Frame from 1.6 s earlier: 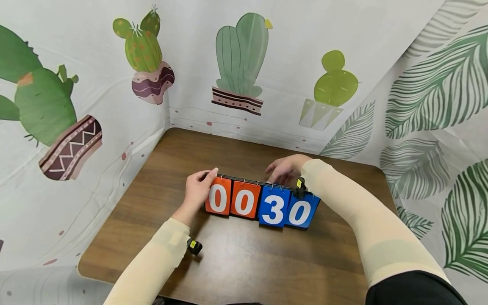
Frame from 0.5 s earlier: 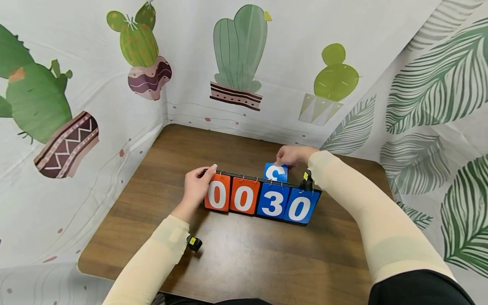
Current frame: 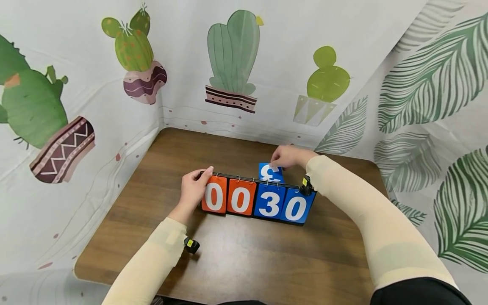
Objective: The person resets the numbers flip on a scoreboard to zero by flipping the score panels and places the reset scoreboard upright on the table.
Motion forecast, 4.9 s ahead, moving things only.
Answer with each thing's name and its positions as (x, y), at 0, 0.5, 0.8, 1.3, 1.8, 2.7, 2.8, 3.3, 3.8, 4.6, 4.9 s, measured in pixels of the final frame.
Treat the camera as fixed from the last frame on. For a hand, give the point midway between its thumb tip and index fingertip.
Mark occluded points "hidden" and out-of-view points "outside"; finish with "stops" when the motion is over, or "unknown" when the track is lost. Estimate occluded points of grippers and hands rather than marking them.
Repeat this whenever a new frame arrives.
blue number card (3/2): (271, 173) (271, 166) (273, 161) (276, 164) (271, 189) (268, 206) (268, 205) stops
right hand: (265, 165) (267, 153) (269, 143) (272, 151) (266, 196) (259, 225) (259, 225) (260, 220) (274, 148) (256, 170) (256, 180)

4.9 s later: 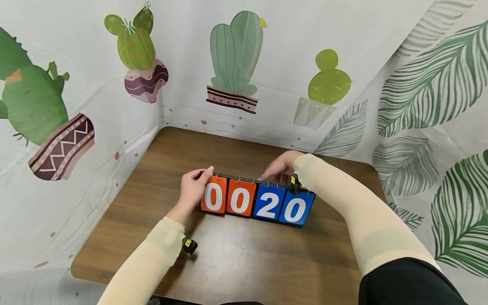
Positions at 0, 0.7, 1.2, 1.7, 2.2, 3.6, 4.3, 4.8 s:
blue number card (2/1): hidden hidden (267, 178) (272, 169) (276, 162) (269, 204) stops
right hand: (256, 180) (255, 177) (260, 176) (265, 161) (274, 147) (259, 226) (261, 218) (279, 152)

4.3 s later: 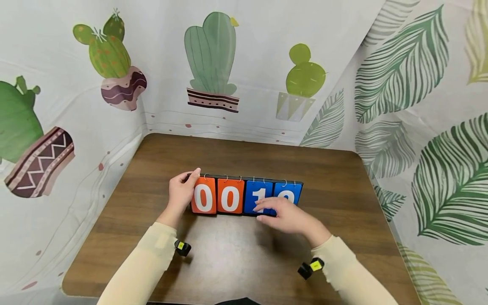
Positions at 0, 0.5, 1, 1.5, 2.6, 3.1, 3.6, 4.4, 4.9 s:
blue number card (1/0): hidden hidden hidden hidden hidden hidden (264, 172) (264, 160) (264, 169)
right hand: (251, 214) (263, 147) (251, 165) (246, 171) (238, 176) (242, 179) (246, 172) (251, 141) (256, 167)

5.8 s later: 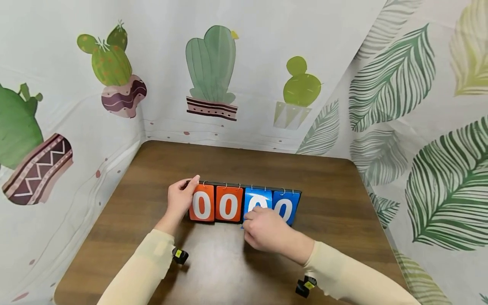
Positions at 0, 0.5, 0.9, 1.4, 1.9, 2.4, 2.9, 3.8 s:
right hand: (241, 231) (239, 231) (239, 227) (240, 225) (261, 198) (264, 194) stops

